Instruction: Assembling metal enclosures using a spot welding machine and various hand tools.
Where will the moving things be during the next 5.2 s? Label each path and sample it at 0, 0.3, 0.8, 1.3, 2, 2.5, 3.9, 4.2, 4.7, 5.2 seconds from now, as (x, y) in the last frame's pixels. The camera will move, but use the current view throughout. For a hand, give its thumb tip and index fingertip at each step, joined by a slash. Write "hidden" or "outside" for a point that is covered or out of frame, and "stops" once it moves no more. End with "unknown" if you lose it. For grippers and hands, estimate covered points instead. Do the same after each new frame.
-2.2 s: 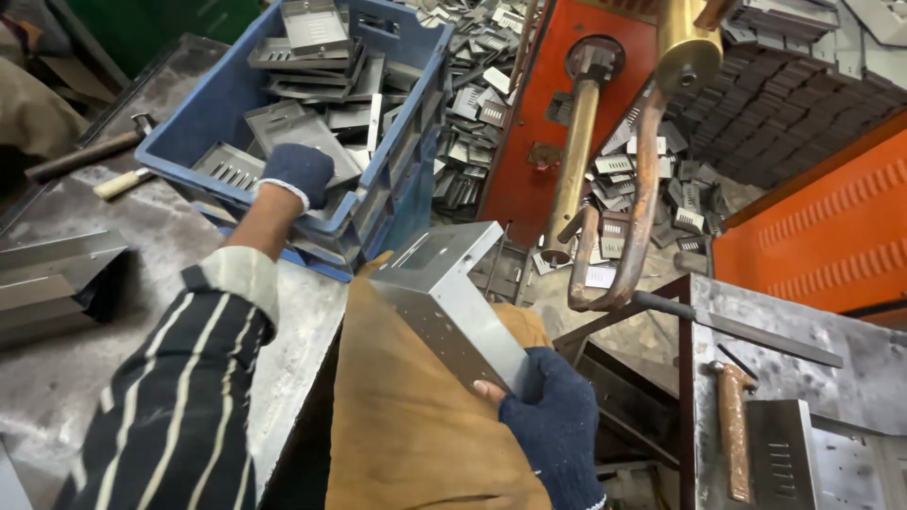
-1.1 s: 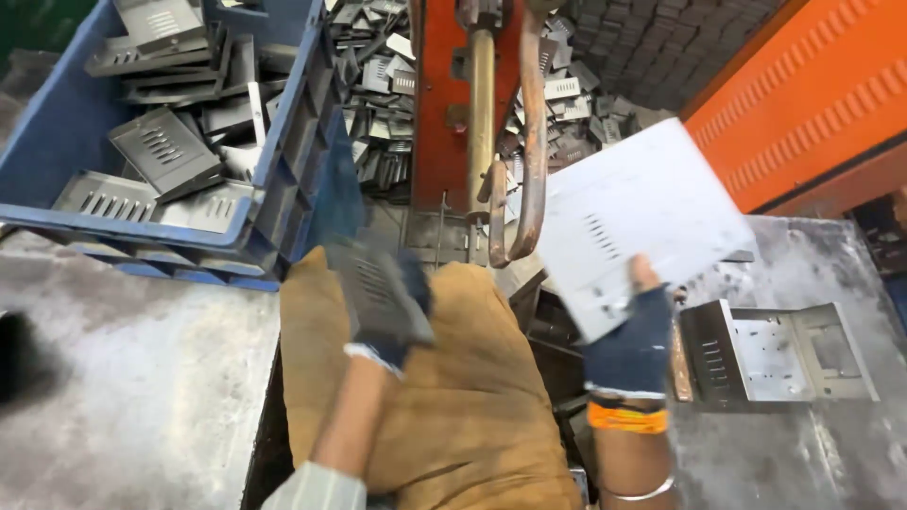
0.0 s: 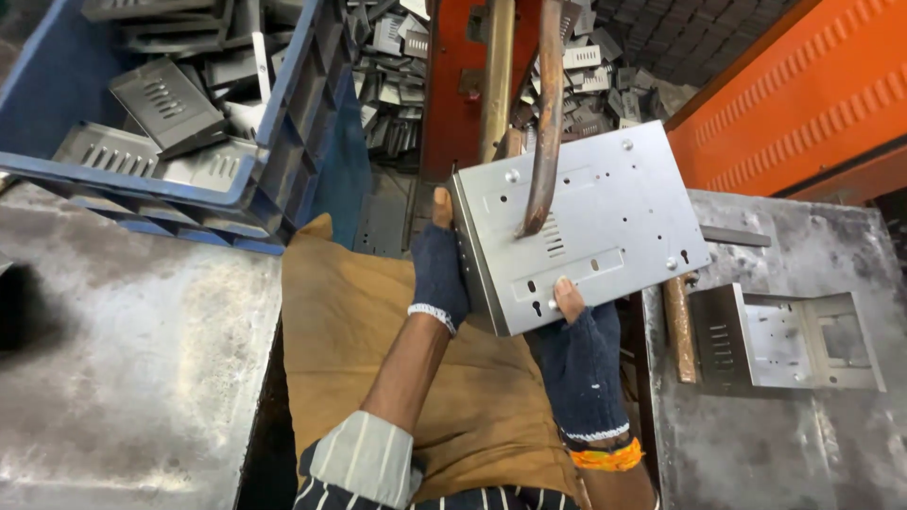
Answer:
perforated sheet-metal enclosure body: (581, 227) (583, 226) (594, 180) (595, 149) (595, 149) (588, 139) (580, 157) (588, 186) (610, 170) (615, 163)
small vented metal panel: (475, 255) (475, 255) (483, 210) (487, 184) (485, 184) (480, 171) (499, 244) (549, 281) (561, 280) (564, 280)
left hand: (440, 192)/(472, 212) (447, 203)/(479, 199) (529, 284)/(456, 172) (531, 276)/(458, 144) (523, 268)/(465, 145) (530, 255)/(449, 139) (445, 196)/(430, 158) (487, 233)/(505, 192) (503, 227)/(523, 209) (500, 235)/(517, 217)
right hand: (563, 287)/(567, 252) (566, 290)/(580, 255) (592, 243)/(578, 221) (590, 205)/(585, 178) (578, 206)/(572, 189) (572, 215)/(564, 200) (599, 219)/(596, 183) (646, 213)/(612, 191) (654, 209)/(640, 182) (655, 209)/(645, 172)

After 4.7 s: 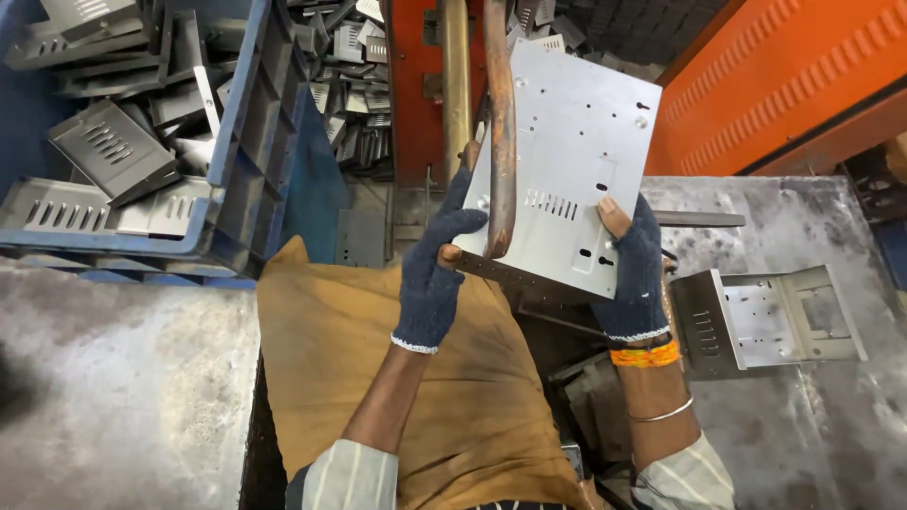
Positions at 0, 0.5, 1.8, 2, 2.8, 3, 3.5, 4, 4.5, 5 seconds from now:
perforated sheet-metal enclosure body: (560, 170) (564, 162) (525, 144) (500, 151) (477, 155) (533, 180) (561, 241) (610, 209) (615, 203) (603, 199)
small vented metal panel: (524, 288) (528, 287) hidden hidden (451, 279) (502, 286) (475, 232) (480, 229) stops
left hand: (458, 242)/(478, 220) (458, 249)/(475, 227) (467, 265)/(440, 206) (435, 270)/(414, 217) (397, 263)/(386, 228) (460, 260)/(421, 228) (487, 231)/(461, 182) (504, 261)/(464, 164) (499, 258)/(473, 169) (487, 246)/(489, 170)
right hand: (608, 205)/(594, 177) (608, 206)/(596, 167) (577, 166)/(562, 136) (561, 176)/(552, 137) (540, 184)/(527, 152) (583, 213)/(574, 192) (531, 195)/(544, 220) (533, 195)/(566, 227) (538, 201)/(569, 227) (537, 200)/(560, 217)

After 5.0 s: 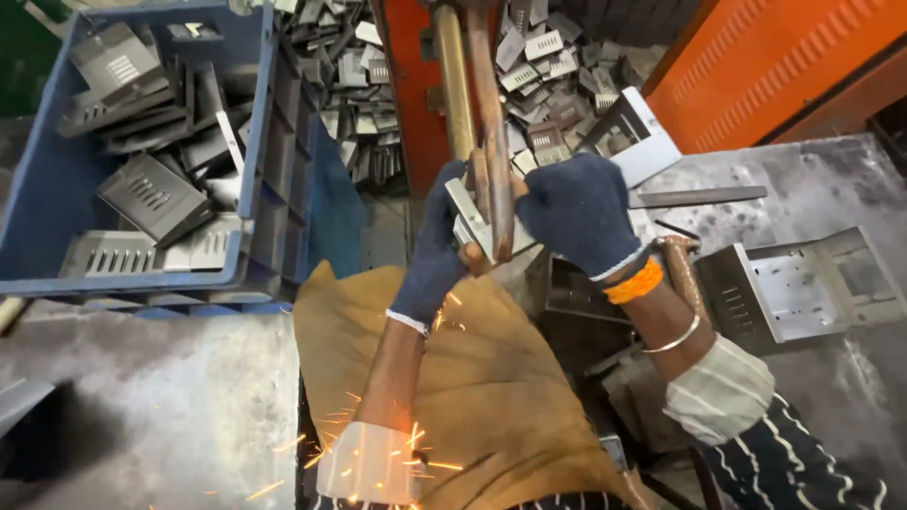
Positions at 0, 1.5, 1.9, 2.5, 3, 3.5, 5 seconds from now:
perforated sheet-metal enclosure body: (581, 184) (524, 309) (525, 308) (473, 320) (489, 319) (500, 324) (373, 213)
small vented metal panel: (468, 220) (558, 282) (558, 279) (551, 279) (562, 276) (563, 279) (511, 217)
wooden-handled hammer: (686, 280) (675, 274) (626, 383) (641, 382) (621, 467) (617, 366) (686, 301)
left hand: (474, 239)/(474, 169) (473, 302)/(483, 330) (475, 301)/(491, 316) (461, 286)/(459, 331) (473, 290)/(472, 335) (471, 296)/(480, 334) (448, 212)/(418, 213)
right hand: (519, 192)/(543, 206) (664, 291)/(684, 274) (608, 380)/(612, 356) (603, 385)/(589, 364) (569, 437)/(586, 406) (589, 359)/(616, 336) (488, 263)/(509, 173)

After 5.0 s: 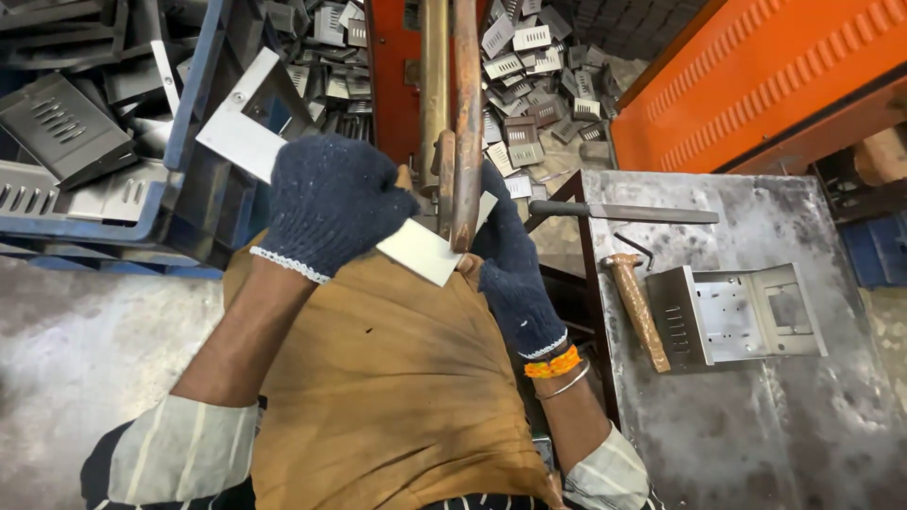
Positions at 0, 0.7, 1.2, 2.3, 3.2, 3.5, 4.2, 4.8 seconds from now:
perforated sheet-metal enclosure body: (326, 191) (337, 190) (349, 184) (376, 335) (606, 435) (770, 362) (768, 332) (768, 332)
small vented metal panel: (482, 215) (487, 214) (494, 204) (511, 331) (740, 439) (864, 443) (710, 336) (710, 336)
flat file with black handle: (624, 213) (624, 213) (624, 213) (624, 213) (624, 213) (624, 213) (624, 213) (625, 237)
left hand: (413, 201)/(379, 197) (422, 201)/(393, 196) (423, 184)/(400, 182) (449, 325)/(422, 323) (682, 439)/(649, 447) (730, 509)/(780, 466) (658, 414)/(661, 403) (421, 281)/(432, 272)
right hand: (451, 264)/(486, 166) (471, 257)/(484, 186) (494, 219)/(488, 161) (517, 370)/(528, 264) (720, 348)/(675, 383) outside/(893, 404) (659, 287)/(644, 296) (572, 238)/(571, 238)

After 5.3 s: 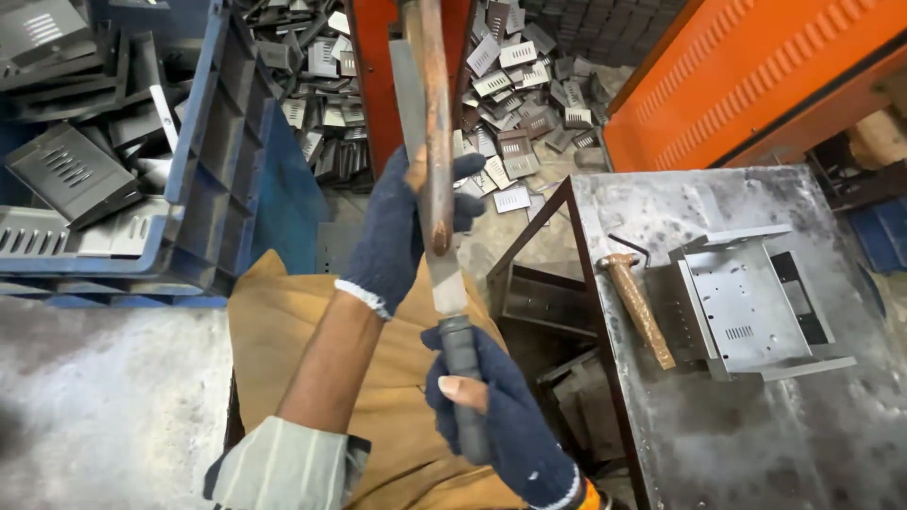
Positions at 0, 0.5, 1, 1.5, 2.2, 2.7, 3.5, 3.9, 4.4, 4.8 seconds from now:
flat file with black handle: (444, 269) (436, 261) (456, 268) (456, 295) (558, 256) (600, 226) (611, 236) stops
stack of bent sheet-metal enclosure bodies: hidden hidden hidden hidden hidden hidden outside outside (98, 509) (106, 465)
perforated sheet-metal enclosure body: hidden hidden hidden hidden hidden hidden outside outside (28, 477) outside
left hand: (414, 151)/(443, 137) (427, 144)/(455, 146) (439, 146)/(470, 140) (429, 174)/(459, 161) (402, 281)/(414, 272) (434, 300)/(447, 287) (180, 451)/(135, 385) outside (86, 466)/outside outside
right hand: (454, 380)/(436, 337) (452, 315)/(424, 309) (463, 319)/(438, 335) (458, 348)/(434, 367) (532, 278)/(532, 285) (539, 237)/(542, 234) (381, 317)/(376, 315) (344, 356)/(341, 354) (304, 382)/(301, 377) (109, 500)/(73, 458)

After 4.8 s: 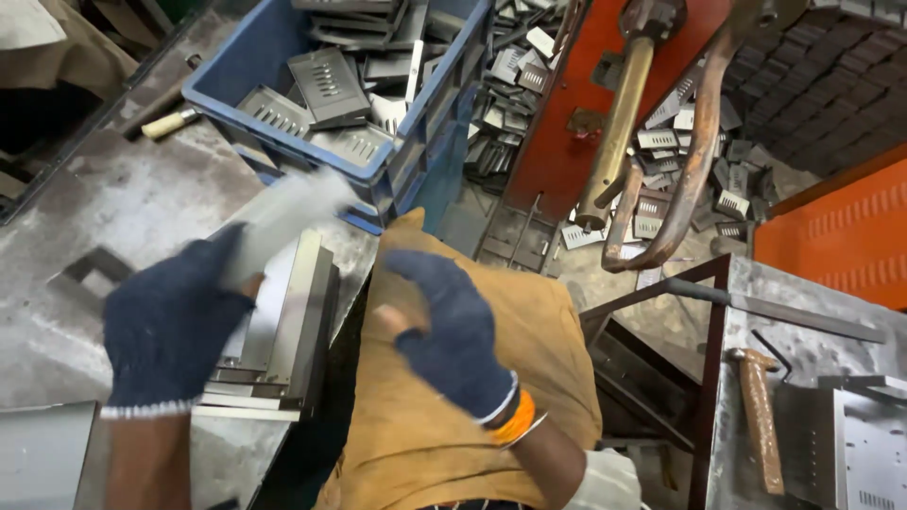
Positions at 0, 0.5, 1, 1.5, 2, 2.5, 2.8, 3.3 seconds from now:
perforated sheet-metal enclosure body: (227, 255) (484, 290) (541, 327) (852, 265) (762, 274) (717, 279) (727, 272) (732, 273)
small vented metal panel: (327, 85) (327, 85) (331, 95) (353, 52) (513, 270) (575, 289) (574, 292) (575, 284)
left hand: (254, 277)/(224, 227) (351, 142)/(351, 126) (344, 121)/(339, 117) (412, 133)/(392, 112) (516, 272)/(551, 278) (580, 240)/(602, 259) (583, 234)/(603, 257) (585, 229)/(598, 255)
right hand: (388, 307)/(396, 263) (512, 332)/(517, 299) (559, 376)/(585, 342) (692, 347)/(692, 319) (785, 310)/(762, 282) (687, 329)/(695, 307) (689, 322)/(704, 298) (692, 319)/(705, 298)

